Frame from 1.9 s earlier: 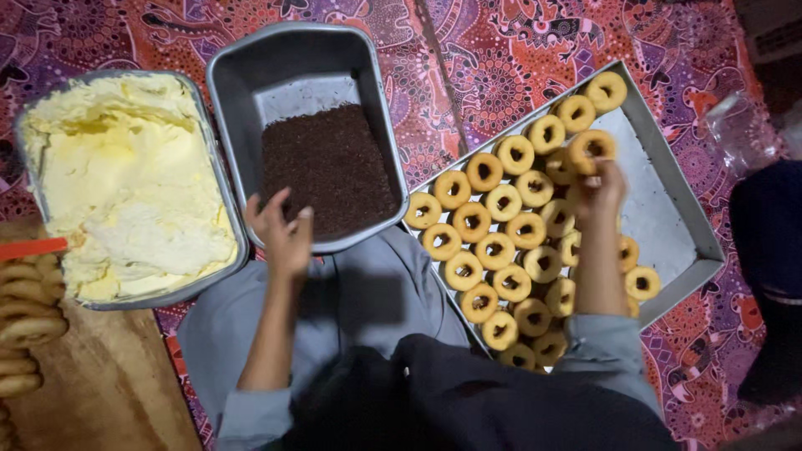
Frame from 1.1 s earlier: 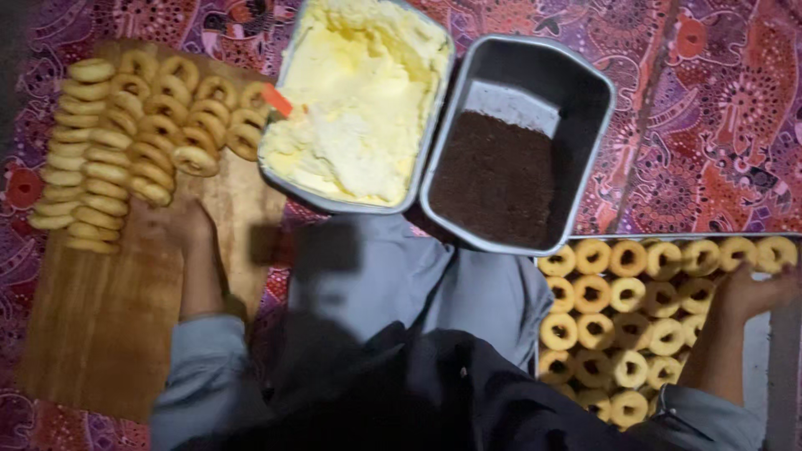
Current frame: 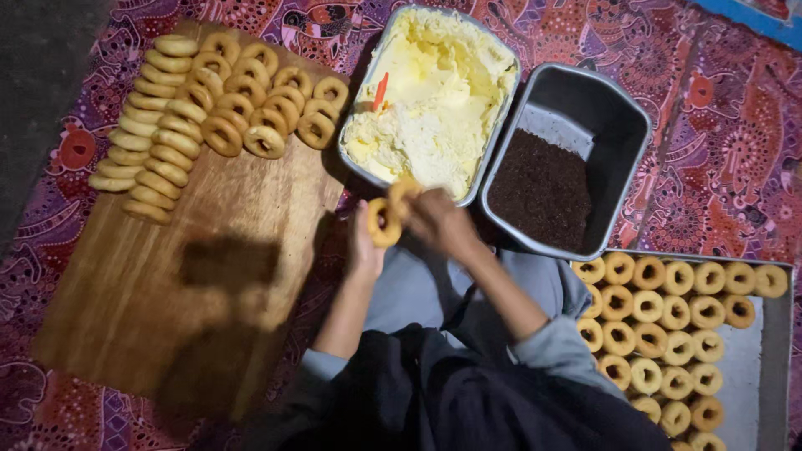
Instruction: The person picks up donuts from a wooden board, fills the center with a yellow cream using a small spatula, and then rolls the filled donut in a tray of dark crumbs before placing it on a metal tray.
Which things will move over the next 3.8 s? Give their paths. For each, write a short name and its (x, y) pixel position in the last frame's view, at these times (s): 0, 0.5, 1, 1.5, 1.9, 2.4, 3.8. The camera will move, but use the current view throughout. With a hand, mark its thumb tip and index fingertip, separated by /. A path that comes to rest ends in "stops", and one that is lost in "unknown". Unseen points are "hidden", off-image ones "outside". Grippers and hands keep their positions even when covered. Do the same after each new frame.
golden ring donut: (403, 194) (428, 158) (433, 164) (500, 191) (588, 212) (600, 192) hidden
golden ring donut: (382, 223) (387, 219) (386, 215) (459, 213) (528, 199) (555, 204) hidden
golden ring donut: (263, 142) (263, 142) (263, 142) (263, 142) (263, 142) (263, 142) (246, 122)
left hand: (359, 206)/(372, 207) (361, 204)/(379, 200) (357, 207)/(378, 195) (440, 204)/(452, 196) (526, 204)/(527, 197) (539, 185)/(553, 181) (259, 124)/(222, 111)
right hand: (414, 218)/(415, 197) (424, 191)/(419, 175) (424, 190)/(420, 174) (503, 211)/(507, 197) (584, 218)/(582, 209) (598, 204)/(621, 184) (760, 306)/(785, 315)

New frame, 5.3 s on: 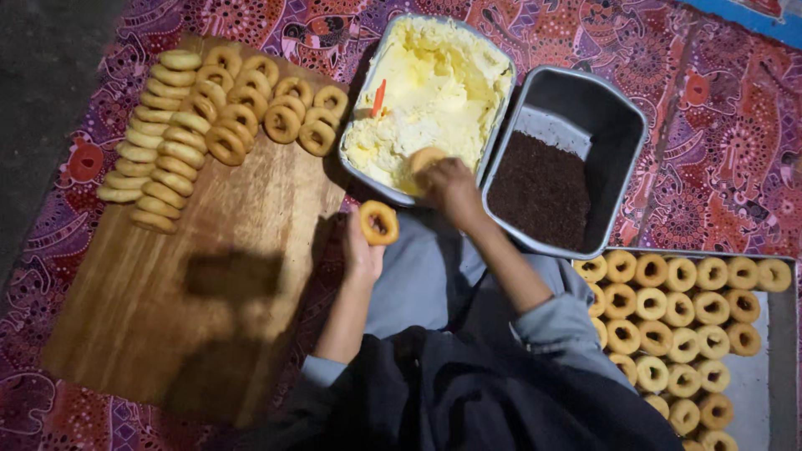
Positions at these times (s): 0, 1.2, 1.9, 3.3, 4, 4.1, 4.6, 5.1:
golden ring donut: (427, 163) (425, 184) (470, 201) (750, 293) (757, 304) (755, 302) (766, 304) (766, 304)
golden ring donut: (378, 223) (385, 216) (432, 208) (745, 296) hidden hidden hidden hidden
golden ring donut: (226, 147) (226, 147) (226, 147) (226, 147) (226, 147) (226, 147) (227, 127) (378, 227)
left hand: (350, 210)/(369, 207) (360, 217)/(379, 204) (416, 211)/(427, 198) (522, 208)/(523, 193) (301, 265)/(291, 258) (274, 260)/(257, 254) (236, 142)/(198, 130) (369, 242)/(343, 232)
right hand: (425, 197)/(417, 179) (420, 220)/(414, 201) (482, 219)/(479, 210) (768, 305)/(765, 306) (766, 299)/(769, 307) (765, 301)/(778, 311) (706, 273)/(732, 265) (404, 237)/(397, 229)

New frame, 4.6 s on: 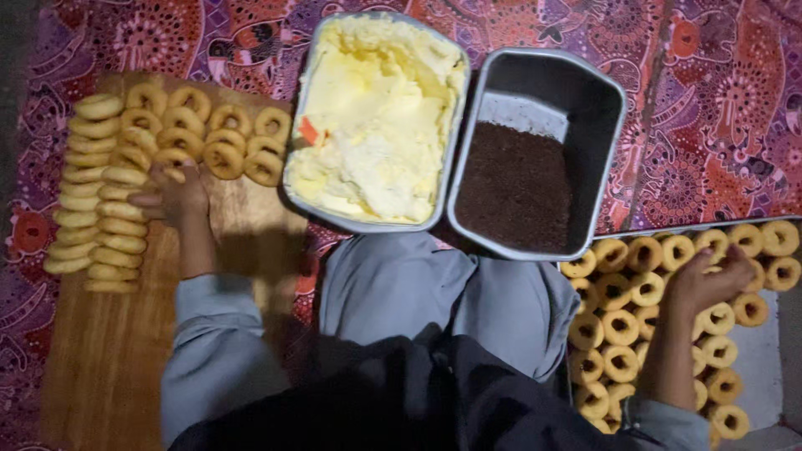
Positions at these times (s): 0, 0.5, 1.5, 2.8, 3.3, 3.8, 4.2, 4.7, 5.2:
golden ring donut: (173, 167) (343, 263) (369, 183) (547, 192) (530, 183) (731, 283) (793, 312) (762, 302) (762, 302)
golden ring donut: hidden (330, 269) (334, 235) (512, 174) (516, 195) (714, 278) hidden hidden hidden
golden ring donut: (112, 286) (112, 286) (112, 286) (112, 286) (112, 286) (112, 286) (112, 286) (112, 286) (97, 272)
left hand: (192, 173)/(149, 168) (340, 274)/(312, 264) (303, 233)/(328, 216) (508, 186)/(508, 167) (494, 185)/(508, 177) (500, 197)/(497, 176) (393, 228)/(390, 217) (219, 284)/(183, 289) (91, 258)/(73, 273)
right hand: (706, 257)/(733, 247) (377, 261)/(370, 251) (362, 213)/(359, 196) (558, 195)/(553, 185) (548, 210)/(565, 188) (733, 298)/(737, 296) outside outside (714, 238)/(722, 240)

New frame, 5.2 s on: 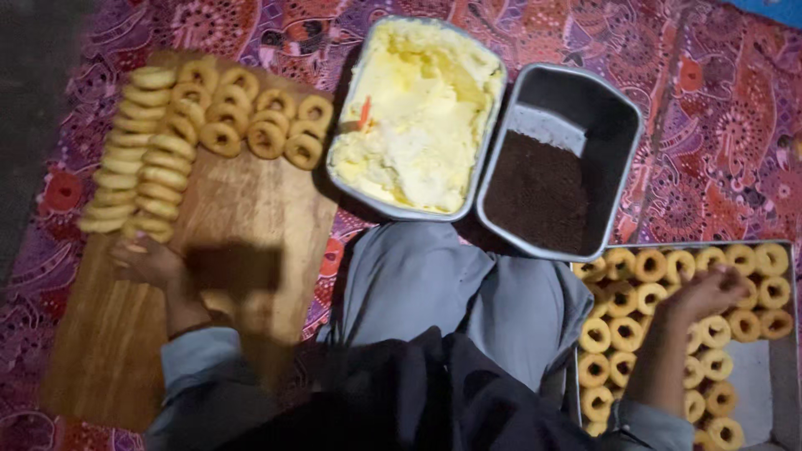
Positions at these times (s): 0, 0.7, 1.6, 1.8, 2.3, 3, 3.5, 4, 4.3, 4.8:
golden ring donut: (145, 236) (378, 243) (419, 167) (365, 224) (395, 234) (394, 247) (398, 218) (581, 216) (604, 212) (654, 242)
golden ring donut: hidden (357, 282) (368, 223) (357, 231) (363, 234) (365, 241) (381, 235) (520, 195) (520, 200) (601, 240)
left hand: (138, 224)/(117, 236) (336, 260)/(338, 257) (338, 219)/(359, 206) (336, 221)/(357, 206) (337, 226)/(362, 211) (338, 243)/(361, 226) (362, 232)/(380, 216) (516, 209)/(509, 201) (505, 194)/(515, 193) (553, 215)/(549, 204)
right hand: (732, 257)/(739, 259) (373, 247)/(383, 234) (408, 197)/(406, 181) (386, 230)/(382, 217) (400, 256)/(384, 231) (396, 265)/(393, 246) (417, 232)/(414, 214) (575, 222)/(570, 210) (579, 228)/(584, 206) (633, 250)/(632, 238)

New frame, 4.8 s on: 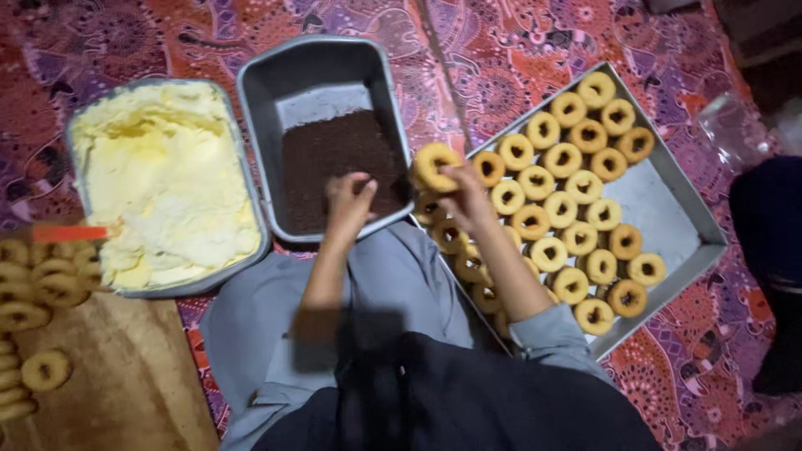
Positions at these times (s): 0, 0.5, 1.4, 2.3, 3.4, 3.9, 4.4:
golden ring donut: (437, 167) (652, 201) hidden (632, 208) stops
golden ring donut: hidden hidden outside (197, 348) (148, 340) (179, 296) (273, 242)
golden ring donut: hidden hidden hidden (228, 346) (214, 313) (222, 299) (262, 260)
left hand: (367, 186)/(362, 176) (220, 327)/(213, 325) (8, 363)/outside (198, 342)/(204, 332) (187, 315)/(207, 289) (194, 314)/(211, 289) (241, 273)/(255, 248)
right hand: (454, 173)/(452, 160) (656, 194)/(655, 189) (557, 215)/(579, 191) (228, 338)/(223, 311) (194, 318)/(178, 308) (211, 312)/(197, 301) (303, 245)/(297, 233)

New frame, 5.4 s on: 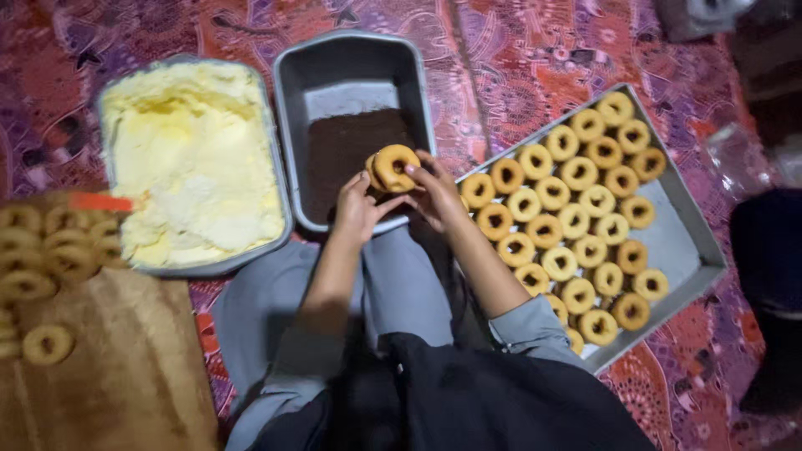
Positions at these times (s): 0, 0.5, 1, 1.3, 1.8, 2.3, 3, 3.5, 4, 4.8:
golden ring donut: (397, 168) (698, 255) (654, 262) (645, 263) stops
golden ring donut: (378, 173) (684, 260) hidden hidden hidden hidden hidden hidden hidden hidden
golden ring donut: (48, 345) (48, 345) (48, 345) (48, 345) (21, 308) (181, 300) (181, 237) (186, 215) (170, 260) (387, 169)
golden ring donut: outside outside outside outside outside (130, 352) (172, 324) (181, 289) (189, 300) (329, 179)
left hand: (369, 175)/(381, 167) (320, 219)/(310, 206) (160, 387)/(156, 386) (130, 387)/(120, 396) (31, 303)/(9, 316) (186, 313)/(181, 295) (187, 299)/(215, 282) (201, 281)/(215, 264) (196, 288)/(218, 263) (349, 177)/(342, 167)
right hand: (412, 173)/(419, 157) (703, 252)/(705, 252) (664, 239)/(660, 236) (659, 238)/(680, 239) (566, 225)/(590, 208) (322, 258)/(322, 233) (217, 257)/(204, 247) (212, 246)/(203, 238) (204, 267)/(193, 258) (409, 169)/(400, 159)

